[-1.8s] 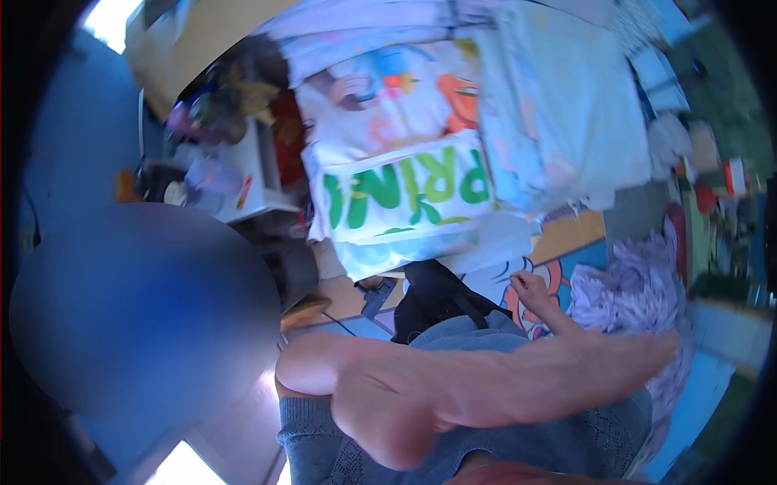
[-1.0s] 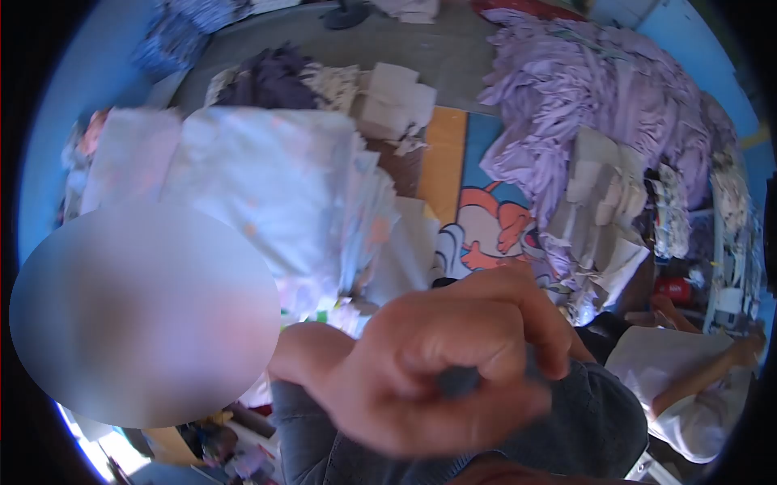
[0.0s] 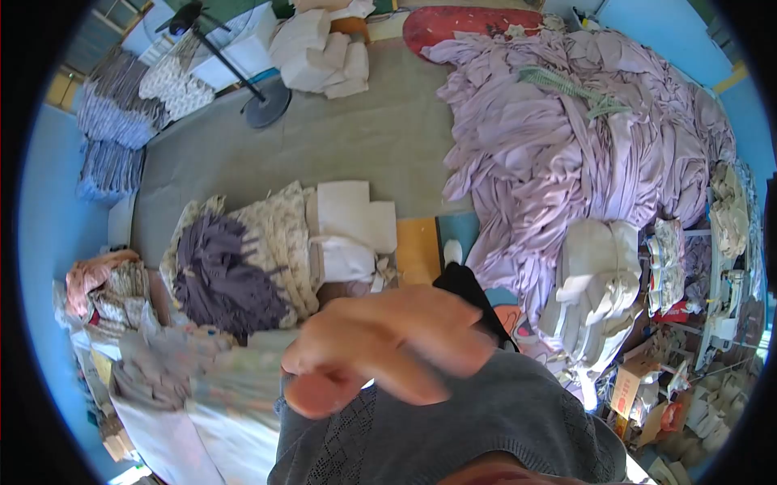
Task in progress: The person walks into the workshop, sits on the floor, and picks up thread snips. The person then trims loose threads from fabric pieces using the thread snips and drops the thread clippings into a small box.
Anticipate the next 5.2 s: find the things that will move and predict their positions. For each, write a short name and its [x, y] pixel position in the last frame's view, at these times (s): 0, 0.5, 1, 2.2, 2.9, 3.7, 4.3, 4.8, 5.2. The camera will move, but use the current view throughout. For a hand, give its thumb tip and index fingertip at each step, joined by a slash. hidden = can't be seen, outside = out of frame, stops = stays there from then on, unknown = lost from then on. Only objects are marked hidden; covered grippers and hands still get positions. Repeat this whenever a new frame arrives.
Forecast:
left hand: [276, 397]/[428, 395] outside outside outside outside outside outside outside outside
right hand: [519, 366]/[521, 368] [507, 85]/[506, 94] [501, 108]/[507, 116] outside outside outside outside outside outside

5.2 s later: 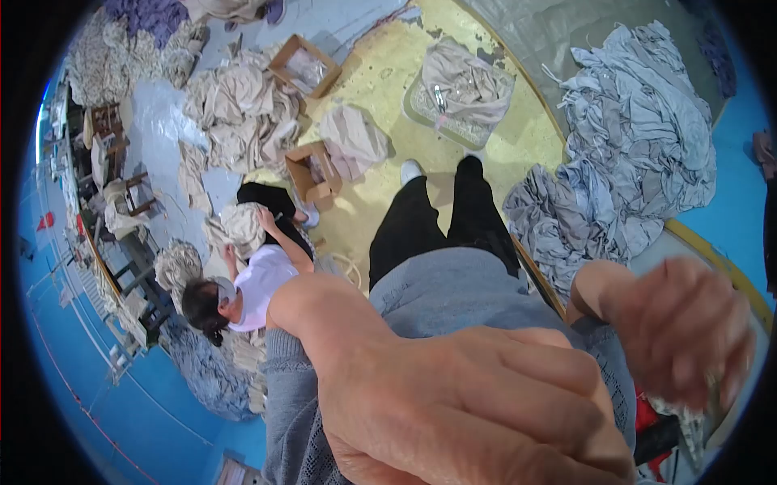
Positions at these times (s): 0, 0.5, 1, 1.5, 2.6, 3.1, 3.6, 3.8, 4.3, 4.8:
gold-rimmed eyeglasses: hidden [486, 82] [467, 89] [472, 100] [443, 123] [576, 425] [589, 471] [681, 453] hidden hidden
left hand: outside [564, 95]/[609, 133] [413, 66]/[450, 57] [375, 87]/[402, 85] [383, 141]/[379, 135] outside outside unknown
right hand: [693, 360]/[689, 366] [496, 113]/[494, 117] [461, 97]/[466, 102] [475, 94]/[477, 95] [508, 108]/[504, 102] [699, 263]/[732, 265] unknown

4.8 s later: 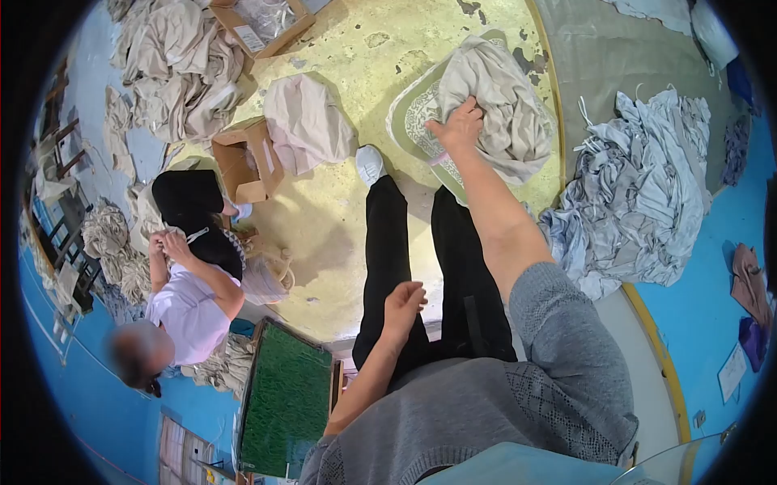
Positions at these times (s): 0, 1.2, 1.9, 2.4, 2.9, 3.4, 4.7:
beige garment: [500, 107] [206, 278] [250, 188] [308, 165] [314, 159] [306, 144] [287, 178]
black thread snips: hidden [333, 353] [420, 38] hidden hidden hidden hidden
left hand: [421, 290]/[422, 285] [224, 352]/[201, 309] [258, 249]/[257, 230] [300, 208]/[303, 198] [313, 187]/[315, 177] [328, 156]/[318, 151] [294, 197]/[277, 200]
right hand: [434, 122]/[474, 102] [261, 316]/[265, 308] [442, 49]/[435, 31] [478, 79]/[471, 78] [434, 59]/[431, 60] [374, 11]/[372, 15] outside

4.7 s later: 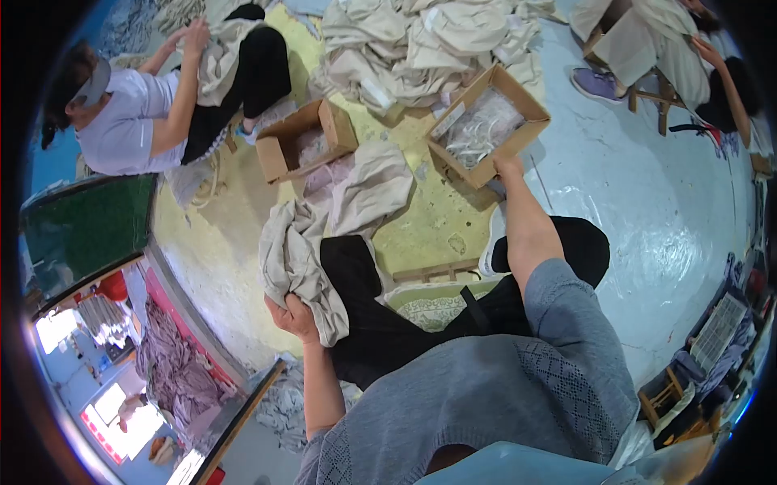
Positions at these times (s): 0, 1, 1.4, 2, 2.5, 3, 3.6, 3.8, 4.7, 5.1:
beige garment: [301, 267] [325, 326] [354, 360] [361, 323] [361, 317] [357, 319] [362, 299] [359, 303] [331, 330] [330, 319]
shallow cardboard box with plastic lining: [488, 126] [455, 223] stops
left hand: [287, 297]/[277, 277] [266, 325]/[273, 287] [249, 394]/[259, 372] [289, 330]/[267, 325] [366, 336]/[353, 326] [379, 352]/[370, 346] [372, 338]/[367, 334] [384, 354]/[377, 349] [350, 321]/[335, 304] [371, 283]/[371, 280]
right hand: [499, 157]/[500, 160] [412, 289]/[410, 238] [490, 278]/[514, 258] [447, 271]/[454, 263] [421, 349]/[430, 340] [439, 332]/[439, 325] [466, 253]/[469, 221] [449, 277]/[449, 256] [397, 261]/[404, 253] [372, 276]/[383, 271]

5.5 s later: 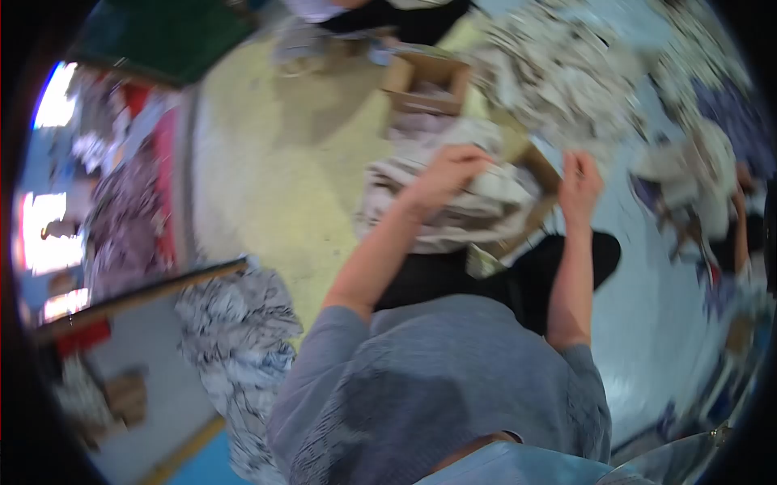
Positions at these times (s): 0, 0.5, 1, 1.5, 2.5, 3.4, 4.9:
beige garment: [443, 194] [452, 192] [459, 192] stops
left hand: [485, 167]/[493, 167] [490, 174]/[495, 170] [493, 176]/[495, 168] [488, 171]/[487, 167] [508, 210]/[504, 201] [497, 185]/[496, 191] [493, 187]/[494, 194]
right hand: [569, 155]/[569, 158] [506, 182]/[507, 176] [528, 181]/[532, 179] [561, 172]/[555, 180] [518, 234]/[531, 208] [505, 221]/[511, 209] [510, 213]/[512, 200]

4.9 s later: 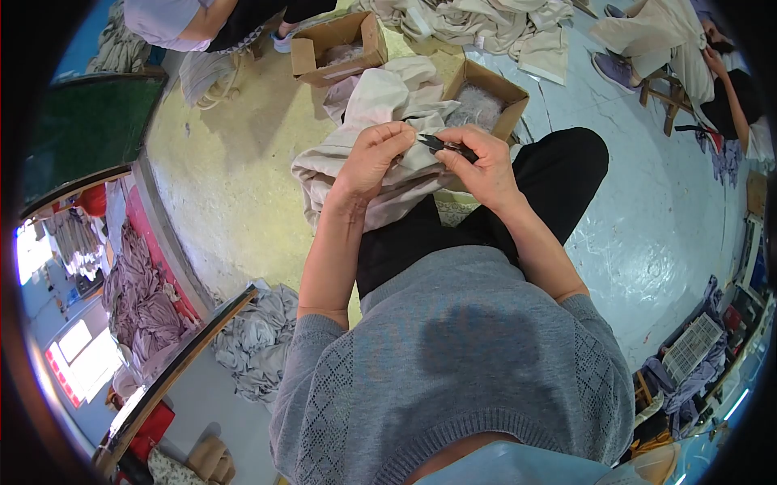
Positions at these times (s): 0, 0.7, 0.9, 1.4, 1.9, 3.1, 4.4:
beige garment: [374, 152] [384, 150] [384, 150] [383, 151] [379, 149] [376, 151] [392, 152]
black thread snips: [447, 147] [483, 110] [480, 135] [456, 143] [484, 117] [461, 145] [481, 101]
left hand: [412, 133]/[418, 140] [413, 132]/[421, 138] [424, 141]/[426, 140] [432, 146]/[435, 142] [435, 141]/[438, 140] [431, 136]/[437, 139] [409, 90]/[414, 85]
right hand: [443, 155]/[441, 139] [477, 122]/[477, 111] [459, 141]/[460, 129] [449, 150]/[450, 140] [466, 132]/[462, 135] [454, 148]/[454, 136] [460, 112]/[464, 116]

